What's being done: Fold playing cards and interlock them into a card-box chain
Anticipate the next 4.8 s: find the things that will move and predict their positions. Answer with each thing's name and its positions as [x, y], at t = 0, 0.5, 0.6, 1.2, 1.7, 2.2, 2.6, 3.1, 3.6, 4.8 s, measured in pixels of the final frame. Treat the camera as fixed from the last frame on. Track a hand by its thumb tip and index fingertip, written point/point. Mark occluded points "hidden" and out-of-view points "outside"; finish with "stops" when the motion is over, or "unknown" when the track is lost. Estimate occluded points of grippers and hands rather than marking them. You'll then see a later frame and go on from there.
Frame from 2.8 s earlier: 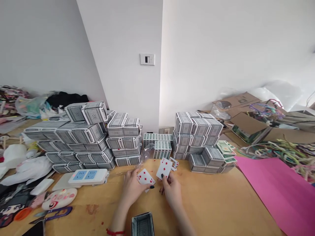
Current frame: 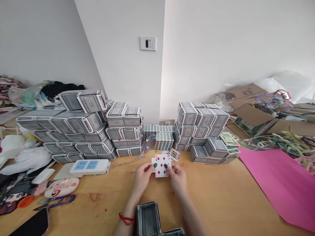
five of diamonds playing card: [161, 166] [162, 166] [162, 166] [162, 167] [162, 167] [160, 167] [159, 168] [158, 169] [157, 171] [162, 166]
three of diamonds playing card: [154, 163] [154, 165] [154, 165] [155, 167] [155, 166] [168, 165] [167, 166] [165, 167] [164, 169] [170, 164]
left hand: [156, 166]/[158, 166] [152, 164]/[155, 163] [153, 165]/[156, 163] [155, 167]/[158, 164] [156, 168]/[159, 164] [157, 167]/[158, 164] [156, 166]/[156, 167] [153, 164]/[152, 171] [153, 164]/[151, 173] [158, 168]/[155, 178]
right hand: [167, 165]/[164, 164] [167, 166]/[164, 164] [168, 166]/[165, 165] [167, 167]/[164, 165] [166, 167]/[164, 166] [165, 168]/[162, 167] [163, 168]/[161, 169] [160, 171]/[157, 172] [159, 172]/[156, 174] [166, 167]/[163, 168]

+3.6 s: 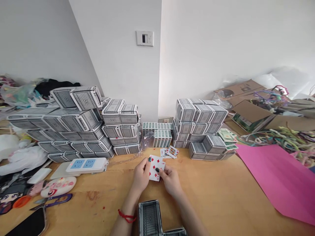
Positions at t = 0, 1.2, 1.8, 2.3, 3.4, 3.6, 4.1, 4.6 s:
five of diamonds playing card: [155, 168] [160, 163] [160, 165] [159, 166] [161, 170] [160, 165] [157, 163] [155, 162]
three of diamonds playing card: [162, 166] [168, 161] [167, 161] hidden hidden hidden hidden hidden
left hand: [151, 161]/[149, 170] [156, 166]/[153, 175] [156, 164]/[158, 167] [155, 166]/[156, 170] [159, 169]/[159, 177] [156, 166]/[158, 169] [153, 164]/[154, 166] [151, 162]/[152, 163]
right hand: [157, 169]/[154, 172] [164, 164]/[161, 165] [164, 164]/[161, 164] [165, 163]/[160, 161] [167, 165]/[165, 163] [166, 163]/[163, 161] [163, 166]/[160, 162] [163, 165]/[159, 166]

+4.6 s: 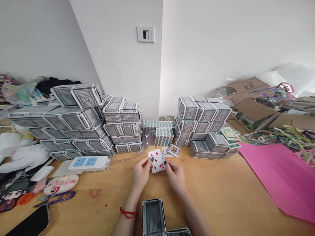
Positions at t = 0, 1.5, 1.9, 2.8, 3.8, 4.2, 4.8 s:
five of diamonds playing card: [157, 161] [152, 164] [150, 162] [157, 164] [159, 166] [159, 166] [158, 168]
left hand: [152, 161]/[153, 161] [161, 164]/[155, 162] [159, 162]/[156, 161] [153, 161]/[154, 155] [155, 162]/[155, 154] [155, 162]/[155, 155] [155, 162]/[155, 159]
right hand: [165, 163]/[160, 165] [156, 169]/[156, 173] [155, 171]/[157, 180] [161, 165]/[160, 161] [165, 161]/[163, 156] [166, 162]/[163, 157] [165, 162]/[162, 160]

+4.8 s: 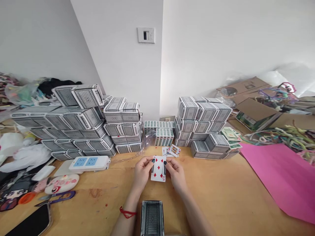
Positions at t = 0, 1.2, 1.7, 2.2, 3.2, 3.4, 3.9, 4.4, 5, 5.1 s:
five of diamonds playing card: [158, 168] [161, 169] [160, 169] [158, 171] [158, 169] [158, 169] [163, 164] [166, 166] [158, 164] [155, 165]
left hand: [155, 162]/[155, 159] [157, 163]/[157, 162] [155, 164]/[159, 164] [155, 164]/[160, 163] [160, 162]/[160, 163] [159, 161]/[160, 162] [163, 165]/[161, 159] [162, 166]/[161, 164] [152, 159]/[152, 157] [151, 159]/[151, 157]
right hand: [166, 162]/[162, 161] [167, 164]/[165, 162] [166, 165]/[166, 164] [165, 162]/[163, 164] [163, 163]/[161, 165] [163, 163]/[161, 165] [171, 160]/[170, 162] [171, 158]/[168, 159] [164, 162]/[165, 165] [161, 164]/[162, 166]

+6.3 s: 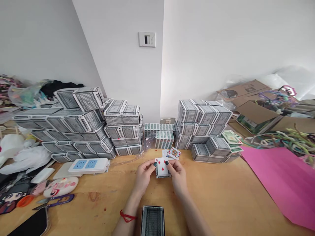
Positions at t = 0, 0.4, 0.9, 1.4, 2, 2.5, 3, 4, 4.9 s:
five of diamonds playing card: [162, 176] [161, 178] [162, 178] [161, 177] [160, 175] [157, 172] [154, 166] [156, 163] [161, 176]
left hand: [157, 165]/[158, 161] [158, 165]/[158, 164] [157, 165]/[158, 161] [156, 165]/[158, 161] [158, 164]/[160, 166] [153, 161]/[155, 167] [159, 164]/[157, 167] [159, 164]/[158, 169] [157, 163]/[158, 164]
right hand: [168, 163]/[167, 166] [166, 164]/[165, 165] [167, 165]/[167, 164] [166, 164]/[165, 163] [166, 163]/[162, 164] [163, 165]/[159, 166] [161, 166]/[160, 164] [164, 163]/[162, 168] [165, 163]/[162, 169]

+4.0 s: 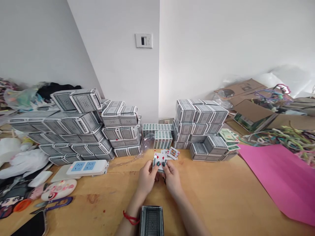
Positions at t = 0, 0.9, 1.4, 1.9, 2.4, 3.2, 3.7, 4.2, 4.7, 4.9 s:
five of diamonds playing card: [155, 164] [159, 176] [158, 176] [155, 177] [152, 178] [157, 177] [157, 178] [157, 177] [153, 181] [152, 181]
three of diamonds playing card: [160, 162] [159, 166] [158, 166] [155, 167] [152, 168] [157, 166] [157, 168] [156, 170] [154, 173] [153, 173]
left hand: [158, 164]/[157, 169] [156, 164]/[157, 165] [153, 162]/[154, 162] [152, 161]/[152, 163] [148, 162]/[148, 165] [153, 164]/[155, 162] [153, 165]/[155, 163] [151, 165]/[153, 164] stops
right hand: [162, 163]/[161, 168] [163, 163]/[161, 169] [162, 164]/[160, 165] [161, 165]/[159, 166] [158, 167]/[155, 170] [163, 165]/[161, 163] [163, 167]/[162, 166] [162, 167]/[160, 166] [160, 165]/[157, 170] [158, 168]/[156, 173]

